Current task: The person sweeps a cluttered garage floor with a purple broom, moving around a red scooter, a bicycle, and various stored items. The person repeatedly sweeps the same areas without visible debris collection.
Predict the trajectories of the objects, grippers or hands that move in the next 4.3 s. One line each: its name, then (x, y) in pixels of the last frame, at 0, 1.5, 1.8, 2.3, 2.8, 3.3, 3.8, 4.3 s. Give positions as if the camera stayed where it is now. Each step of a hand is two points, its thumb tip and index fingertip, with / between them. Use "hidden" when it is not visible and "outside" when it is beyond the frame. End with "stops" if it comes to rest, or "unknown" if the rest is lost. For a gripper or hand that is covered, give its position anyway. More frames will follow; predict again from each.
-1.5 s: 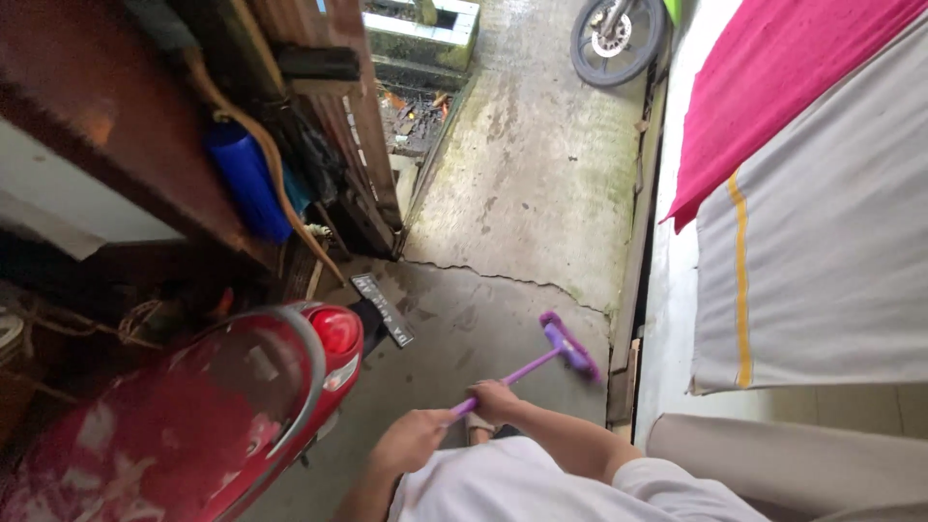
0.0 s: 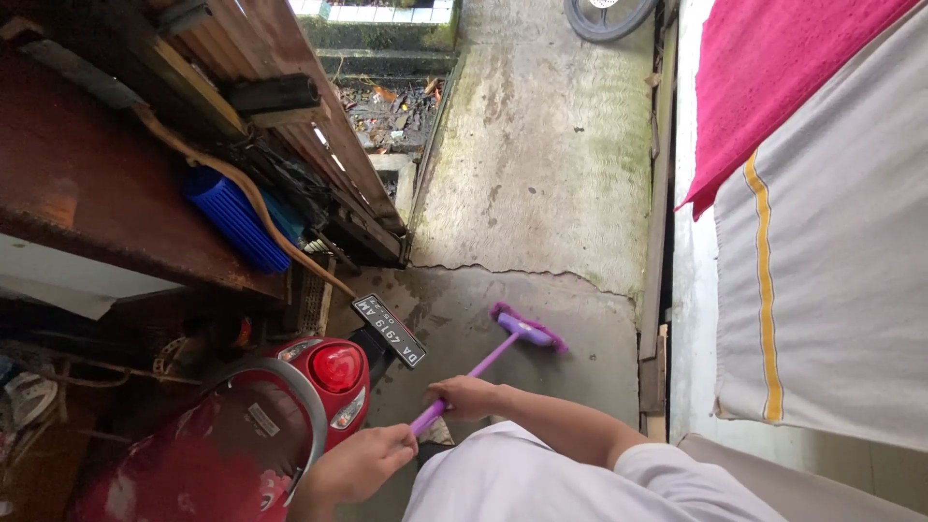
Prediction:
purple broom: (505, 345) (580, 277) (607, 241) (490, 248) (534, 228) (567, 229) (512, 215) (483, 222)
left hand: (413, 448)/(415, 460) (473, 381)/(492, 373) (510, 322)/(527, 318) (471, 363)/(480, 363) (477, 333)/(491, 334) (503, 320)/(512, 315) (510, 325)/(510, 322) (506, 348)/(503, 338)
right hand: (440, 415)/(427, 403) (511, 354)/(505, 347) (537, 309)/(535, 305) (469, 342)/(466, 346) (496, 314)/(497, 311) (524, 304)/(521, 304) (504, 296)/(499, 293) (490, 323)/(483, 321)

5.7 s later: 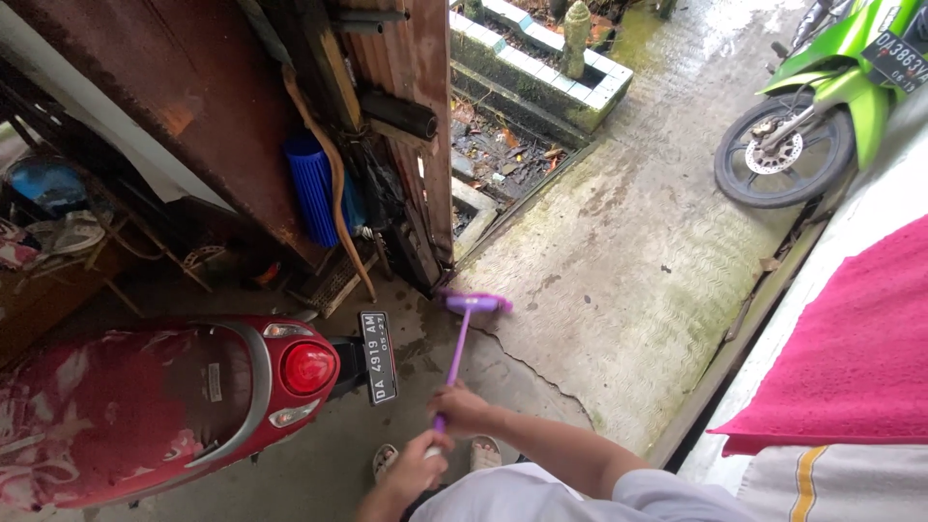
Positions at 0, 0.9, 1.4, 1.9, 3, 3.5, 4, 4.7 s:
purple broom: (464, 329) (498, 342) (524, 357) (504, 375) (540, 378) (590, 392) (486, 352) (519, 330)
left hand: (441, 466)/(449, 449) (446, 451)/(453, 462) (425, 458)/(435, 459) (384, 457)/(405, 458) (415, 423)/(424, 430) (474, 427)/(483, 438) (392, 417)/(400, 427) (459, 420)/(471, 421)
right hand: (437, 421)/(433, 423) (456, 415)/(455, 415) (449, 426)/(451, 427) (430, 429)/(429, 432) (459, 409)/(461, 408) (515, 411)/(513, 411) (430, 391)/(425, 389) (479, 383)/(475, 376)

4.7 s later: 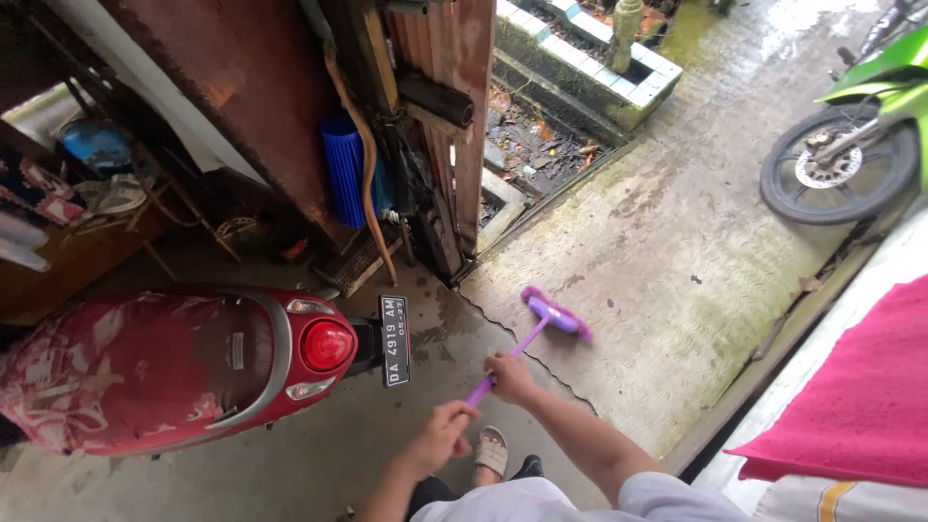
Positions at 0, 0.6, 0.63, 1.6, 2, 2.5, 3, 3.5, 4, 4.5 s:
purple broom: (535, 332) (530, 346) (524, 350) (376, 506) (444, 468) outside (474, 464) outside (487, 474) (562, 474)
left hand: (465, 418)/(478, 420) (451, 453)/(462, 452) (437, 461)/(450, 458) unknown
right hand: (489, 381)/(486, 373) (476, 429)/(475, 396) (468, 434)/(466, 401) outside outside outside outside/(426, 508) outside (412, 521)/(419, 517) (481, 514)/(482, 510)

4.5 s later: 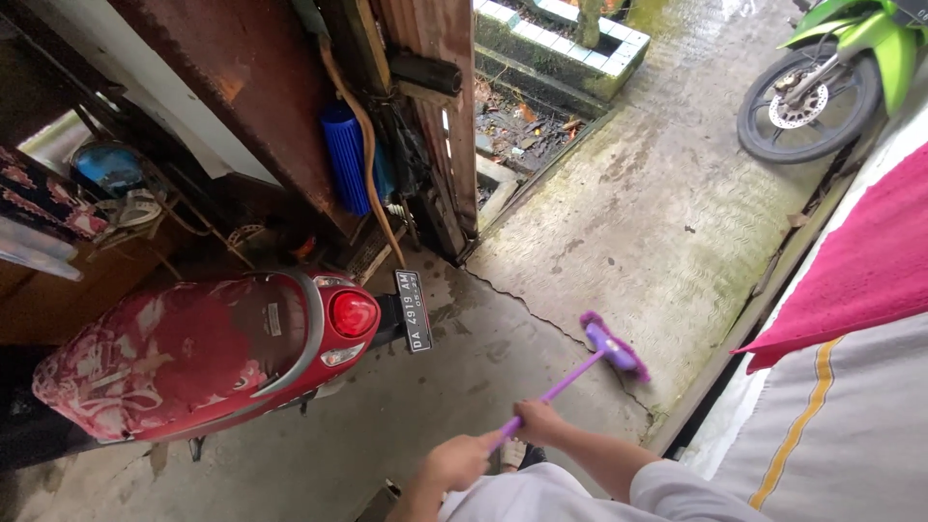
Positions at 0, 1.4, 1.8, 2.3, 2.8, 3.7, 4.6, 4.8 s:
purple broom: (584, 365) (480, 428) (356, 459) (479, 408) (366, 459) (495, 418) (447, 425) (404, 449)
left hand: (478, 460)/(499, 439) outside/(359, 510) outside outside outside outside outside outside
right hand: (517, 424)/(517, 422) (404, 484)/(408, 476) outside/(296, 521) (413, 483)/(422, 465) outside (441, 491)/(444, 479) (405, 505)/(411, 499) (363, 513)/(365, 508)

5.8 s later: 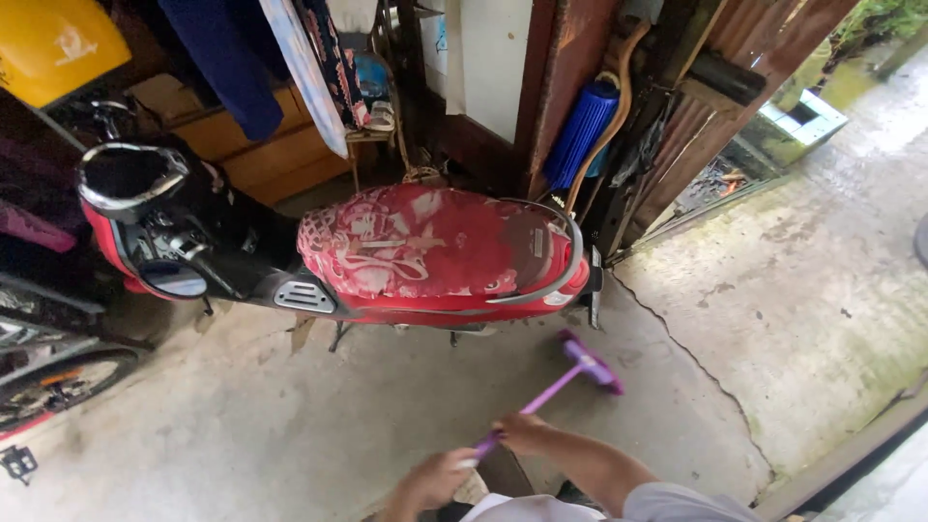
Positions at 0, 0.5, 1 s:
purple broom: (567, 377) (530, 397) (456, 424)
left hand: (472, 472)/(480, 458) (415, 460)/(419, 447) (367, 504)/(377, 491)
right hand: (501, 440)/(499, 440) (454, 440)/(456, 446) (403, 476)/(399, 484)

